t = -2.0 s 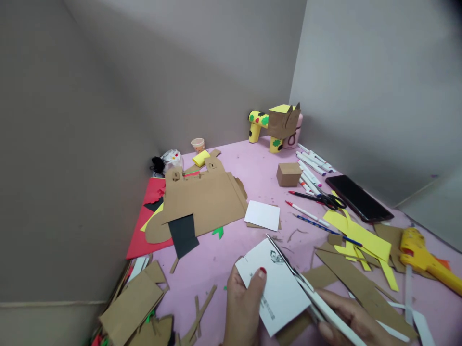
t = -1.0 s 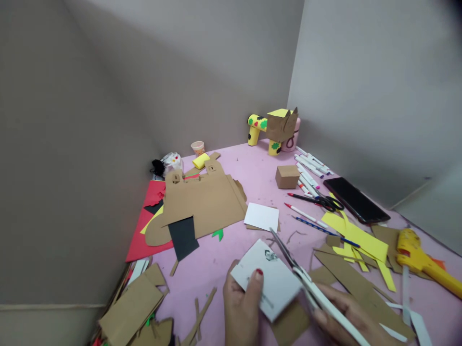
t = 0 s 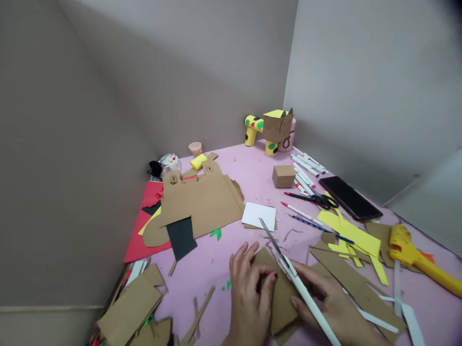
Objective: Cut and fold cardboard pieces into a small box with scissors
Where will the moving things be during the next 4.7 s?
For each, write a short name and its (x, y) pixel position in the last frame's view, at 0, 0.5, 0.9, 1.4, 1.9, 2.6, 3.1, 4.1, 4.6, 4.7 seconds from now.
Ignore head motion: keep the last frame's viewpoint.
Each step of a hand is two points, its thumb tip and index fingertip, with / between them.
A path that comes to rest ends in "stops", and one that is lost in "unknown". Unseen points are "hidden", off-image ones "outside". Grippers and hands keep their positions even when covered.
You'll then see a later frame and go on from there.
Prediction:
white-handled scissors: (292, 275) (293, 275) (300, 267) (295, 267) (294, 276) (292, 291) (296, 279) (299, 265) (311, 256) (312, 255)
brown cardboard rectangle with white printed back: (278, 290) (279, 289) (274, 288) (252, 267) (249, 268) (249, 267) (251, 268) (246, 262) (238, 260) (241, 261)
left hand: (267, 276)/(272, 278) (268, 277)/(273, 279) (235, 257)/(228, 251) (250, 260)/(241, 248) (248, 260)/(235, 248) (246, 260)/(234, 248) (252, 262)/(238, 248) (243, 256)/(235, 244) (234, 253)/(229, 245) (236, 253)/(232, 245)
right hand: (292, 304)/(277, 264) (295, 299)/(280, 263) (291, 295)/(283, 259) (303, 293)/(282, 267) unknown

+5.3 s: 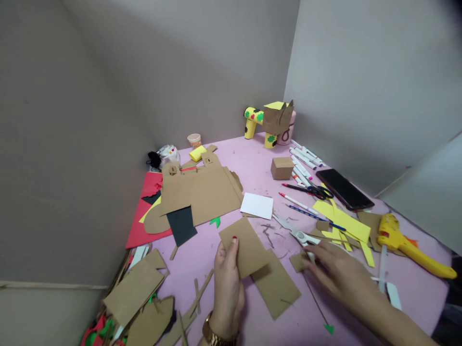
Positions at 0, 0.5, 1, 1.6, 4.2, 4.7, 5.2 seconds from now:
brown cardboard rectangle with white printed back: (244, 247) (248, 248) (246, 236) (246, 234) (273, 268) (272, 262) (269, 259)
brown cardboard rectangle: (275, 284) (280, 254) (246, 230) hidden hidden hidden hidden
left hand: (237, 238)/(236, 234) (232, 239)/(237, 233) (236, 238)/(230, 225) (240, 239)/(236, 224) unknown
right hand: (305, 262)/(300, 254) (287, 250)/(294, 258) (259, 238)/(258, 241) (260, 231)/(251, 230) (291, 262)/(276, 262) (289, 257)/(277, 258) (286, 254)/(281, 263)

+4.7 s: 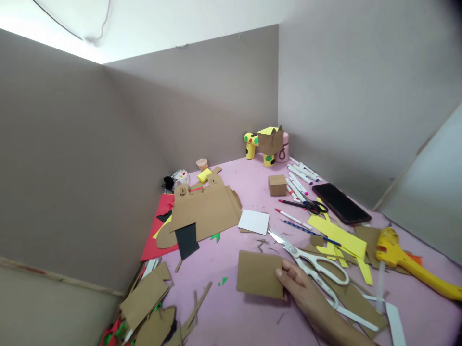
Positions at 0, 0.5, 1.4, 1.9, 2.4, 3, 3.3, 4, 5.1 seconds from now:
white-handled scissors: (300, 255) (300, 255) (300, 255) (300, 255) (300, 255) (300, 255) (300, 256) (286, 268) (278, 275)
brown cardboard rectangle with white printed back: (261, 274) (258, 270) (248, 255) (249, 254) (248, 254) (238, 247) (236, 246) (233, 246) (235, 250)
right hand: (274, 269)/(267, 271) (272, 266)/(269, 275) (259, 244)/(252, 235) (263, 242)/(260, 231) (261, 243)/(259, 233) (281, 236)/(279, 231) (316, 275)/(306, 257) (300, 300)/(287, 276) (281, 300)/(274, 274)

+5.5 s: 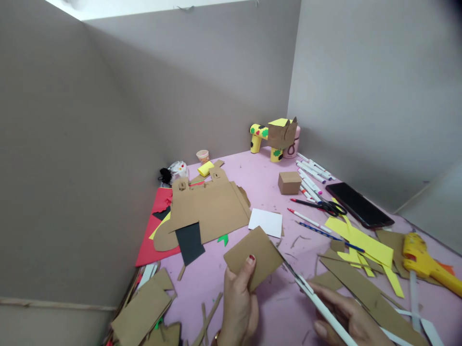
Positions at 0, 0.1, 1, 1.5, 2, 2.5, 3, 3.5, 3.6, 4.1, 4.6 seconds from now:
white-handled scissors: (305, 287) (305, 288) (298, 245) (294, 245) (312, 254) (289, 278) (289, 277) (290, 280) (288, 275) stops
brown cardboard rectangle with white printed back: (253, 258) (253, 258) (269, 265) (272, 271) (276, 287) stops
brown cardboard rectangle: hidden hidden (261, 245) (242, 247) (237, 253) (242, 256) (245, 257) (247, 258) (250, 259) (255, 263) (255, 263)
left hand: (251, 255)/(243, 242) (251, 255)/(243, 242) (253, 252)/(255, 244) (234, 247)/(234, 240) (238, 249)/(227, 239) (242, 252)/(228, 240) (244, 252)/(224, 239) (247, 254)/(228, 239) (249, 255)/(231, 240) (255, 258)/(233, 243) (257, 259)/(236, 242)
right hand: (315, 324)/(295, 289) (314, 322)/(295, 288) (285, 261)/(287, 239) (286, 266)/(286, 246) (306, 282)/(300, 252) (305, 316)/(287, 278) (305, 317)/(287, 281) (303, 319)/(283, 280) (303, 314)/(284, 277) (300, 312)/(281, 274) (299, 316)/(281, 276)

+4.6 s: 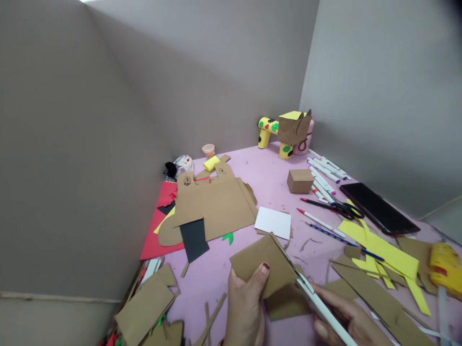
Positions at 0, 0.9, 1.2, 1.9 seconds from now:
white-handled scissors: (307, 287) (307, 273) (308, 273) (322, 257)
brown cardboard rectangle with white printed back: (288, 304) (288, 304) (288, 304) (308, 312)
brown cardboard rectangle: (263, 265) (256, 261) (260, 260) (297, 291)
left hand: (266, 262)/(242, 242) (257, 256)/(244, 241) (244, 254)/(248, 249) (294, 277)/(297, 271)
right hand: (313, 327)/(291, 280) (312, 300)/(294, 277) (313, 300)/(296, 278) (312, 287)/(308, 257)

